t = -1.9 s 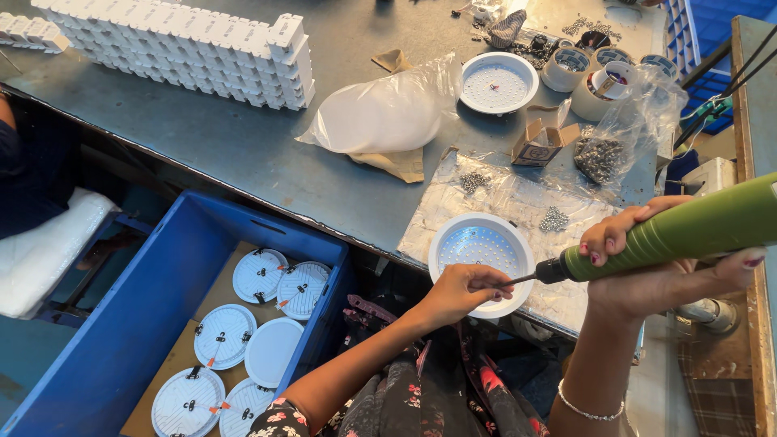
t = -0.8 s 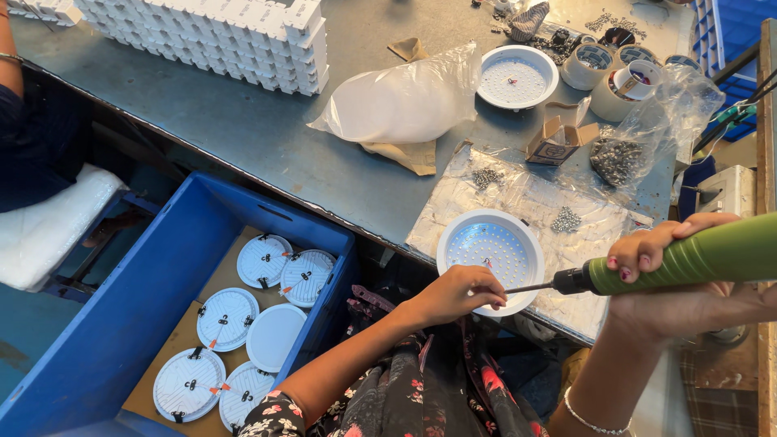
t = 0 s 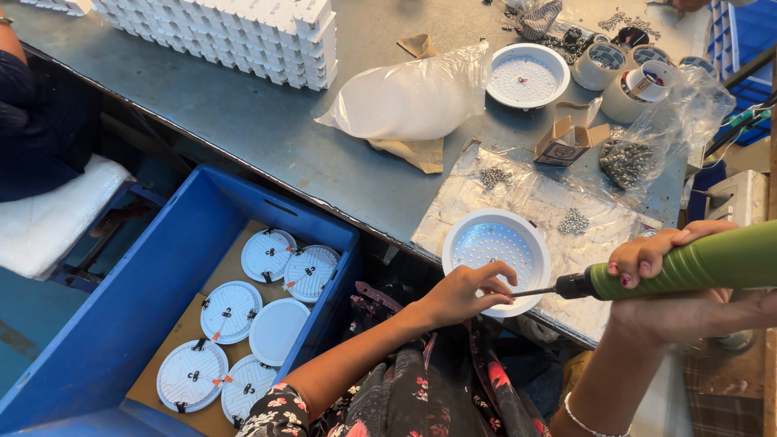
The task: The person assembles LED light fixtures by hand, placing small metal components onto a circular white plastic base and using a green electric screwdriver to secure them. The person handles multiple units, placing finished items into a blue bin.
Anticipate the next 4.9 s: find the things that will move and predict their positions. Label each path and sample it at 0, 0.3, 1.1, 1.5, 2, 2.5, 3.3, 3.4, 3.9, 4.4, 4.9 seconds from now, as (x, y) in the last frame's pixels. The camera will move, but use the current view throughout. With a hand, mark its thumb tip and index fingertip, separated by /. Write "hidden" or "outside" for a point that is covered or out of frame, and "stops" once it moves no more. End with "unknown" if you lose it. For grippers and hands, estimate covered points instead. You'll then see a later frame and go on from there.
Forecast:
green electric screwdriver: (692, 263) (695, 254) (709, 220) (709, 225) (690, 223) (685, 220) (679, 223) (686, 232) (720, 250) (735, 252) (743, 259)
left hand: (509, 301)/(511, 282) (515, 288)/(519, 257) (481, 224)/(455, 231) (481, 225)/(453, 233) (479, 224)/(453, 234) (479, 224)/(453, 233) (475, 222)/(450, 231) (477, 214)/(455, 217) (496, 177)/(495, 175) (493, 173)/(495, 175) (522, 280)/(525, 268)
right hand: outside/(675, 260) outside/(672, 247) (734, 251)/(654, 214) (742, 259)/(663, 215) (705, 251)/(637, 217) (698, 246)/(634, 214) (730, 261)/(657, 213) (746, 271)/(670, 217) (776, 296)/(685, 241) outside/(677, 248) outside/(700, 248)

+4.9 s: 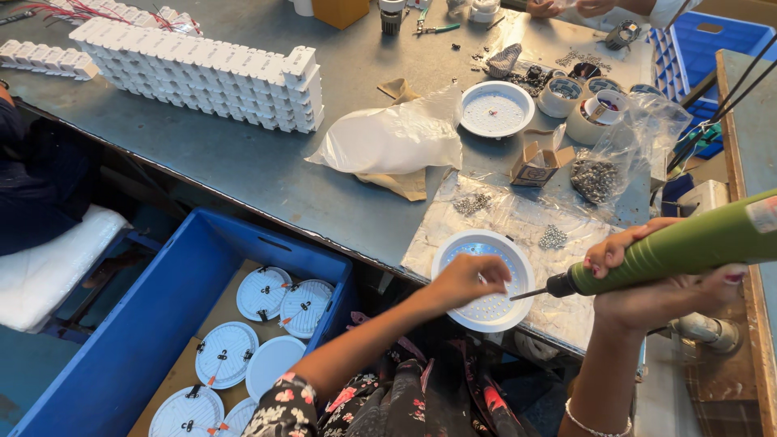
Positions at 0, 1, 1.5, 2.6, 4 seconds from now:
green electric screwdriver: (682, 245) (679, 263) (674, 259) (629, 274) (624, 274)
left hand: (502, 287)/(504, 277) (504, 312)/(509, 293) (493, 281)/(495, 256) (464, 240)/(450, 248) (464, 242)/(448, 252)
right hand: (741, 291)/(648, 240) (759, 316)/(654, 257) (730, 307)/(630, 255) (653, 310)/(592, 262) (649, 313)/(584, 265)

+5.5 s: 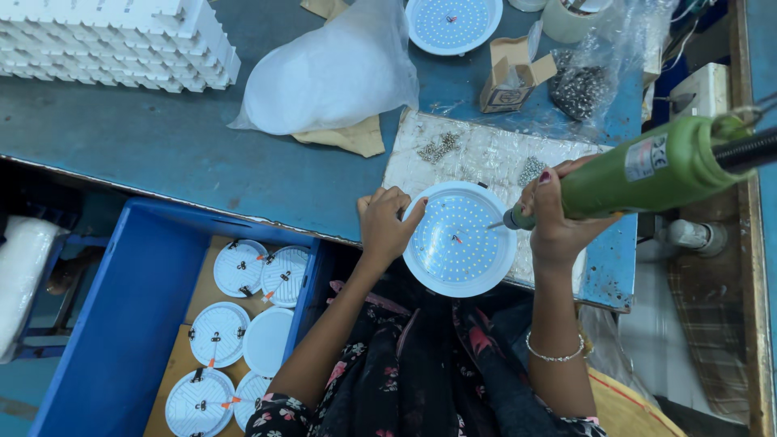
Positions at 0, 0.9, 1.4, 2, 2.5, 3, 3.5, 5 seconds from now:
green electric screwdriver: (619, 178) (559, 117) (537, 132) (557, 141) (540, 195) (501, 211) (514, 205) outside
left hand: (427, 203)/(410, 216) (425, 201)/(408, 218) (425, 201)/(407, 216) (426, 199)/(406, 218) (426, 199)/(406, 219) (425, 199)/(407, 219) (425, 198)/(408, 216) (477, 296)/(484, 281)
right hand: (547, 170)/(570, 170) (490, 128)/(508, 126) (467, 135)/(485, 133) (480, 153)/(498, 148) (460, 199)/(482, 190) (428, 230)/(446, 212) (443, 220)/(462, 208) (691, 247)/(745, 224)

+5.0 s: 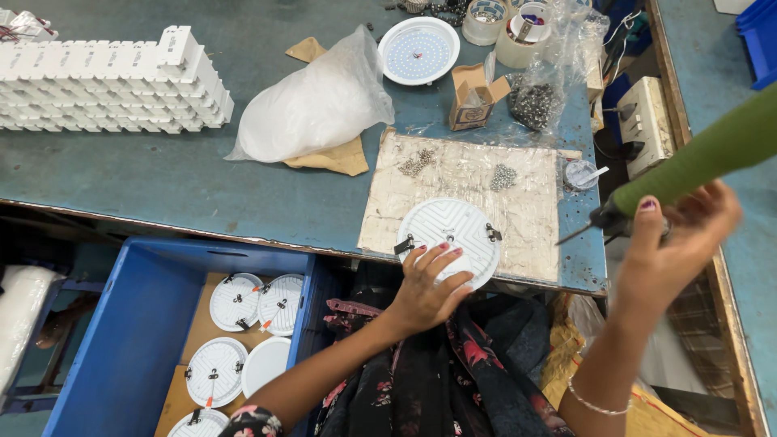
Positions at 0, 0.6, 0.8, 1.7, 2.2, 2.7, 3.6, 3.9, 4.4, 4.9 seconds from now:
green electric screwdriver: (710, 155) (693, 27) stops
round white LED fixture: (448, 243) (448, 243) (447, 241) (450, 239) (451, 234) (452, 222) (450, 212) (452, 219) (452, 227) (447, 227)
bunch of small black clips: hidden hidden hidden hidden hidden hidden (445, 4) outside (463, 134) (460, 150)
left hand: (464, 288)/(468, 271) (449, 241)/(443, 220) (448, 241)/(446, 223) (443, 225)/(446, 207) (446, 200)/(449, 206) (447, 200)/(452, 205) (446, 198)/(451, 203) (449, 197)/(452, 202) (447, 195)/(447, 198) (445, 190)/(444, 189)
right hand: (633, 212)/(672, 187) (457, 244)/(450, 231) (460, 244)/(453, 232) (450, 229)/(455, 223) (472, 152)/(474, 150) (449, 5)/outside (444, 10)/(441, 7) outside (463, 136)/(457, 128) (499, 242)/(501, 241)

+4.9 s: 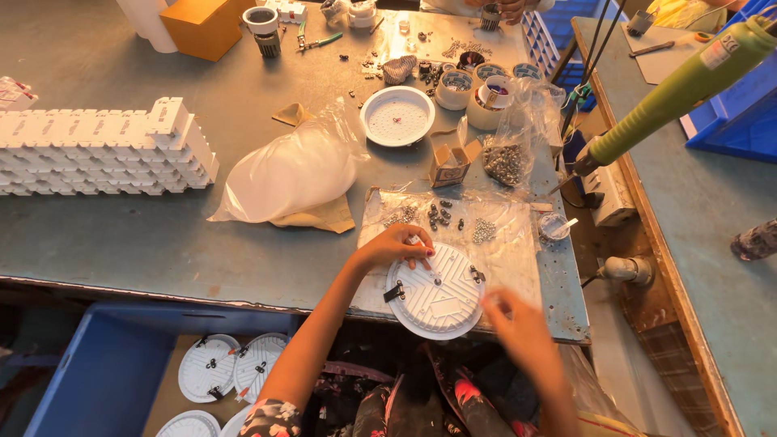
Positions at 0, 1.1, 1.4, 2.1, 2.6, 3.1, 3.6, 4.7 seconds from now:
round white LED fixture: (435, 289) (432, 304) (437, 300) (449, 285) (453, 281) (454, 279) (451, 280) (446, 277)
left hand: (430, 253)/(430, 252) (431, 311)/(426, 272) (436, 346)/(429, 271) (471, 324)/(438, 271) (472, 322)/(441, 269) (467, 320)/(440, 270) (473, 321)/(440, 269) (458, 318)/(458, 289)
right hand: (485, 303)/(487, 302) (435, 302)/(436, 292) (444, 288)/(445, 286) (459, 277)/(457, 269) (464, 274)/(461, 268) (460, 299)/(459, 289) (457, 274)/(458, 270) (458, 221)/(469, 220)

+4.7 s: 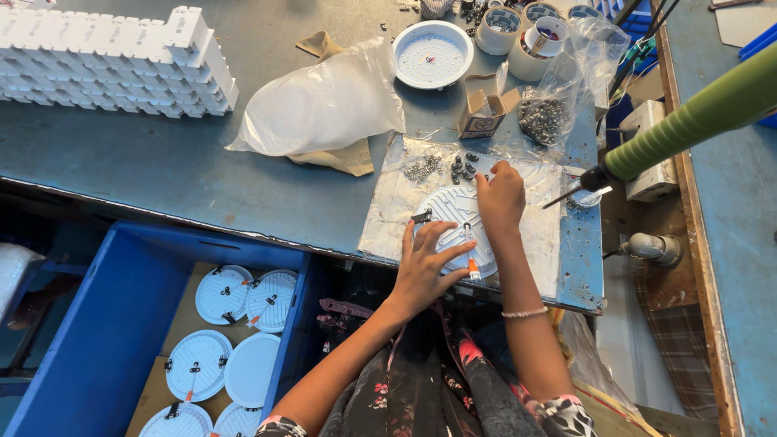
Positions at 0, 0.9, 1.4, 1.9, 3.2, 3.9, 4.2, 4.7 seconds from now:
green electric screwdriver: (704, 115) (704, 115) (704, 115) (704, 115) (704, 115) (704, 115) (749, 109) (678, 152)
small black clip: (487, 177) (469, 228) (466, 231) (465, 232) (472, 235) (469, 236) stops
left hand: (468, 276)/(472, 247) (466, 275)/(470, 249) (463, 276)/(469, 250) (460, 238)/(462, 231) (466, 239)/(466, 234) (467, 243)/(462, 238) (467, 238)/(462, 234) (466, 236)/(462, 234)
right hand: (480, 177)/(492, 177) (476, 235)/(474, 224) (479, 240)/(469, 231) (480, 240)/(471, 231) (483, 240)/(480, 228) (632, 203)/(703, 179) (747, 127)/(711, 98) (755, 180)/(626, 161)

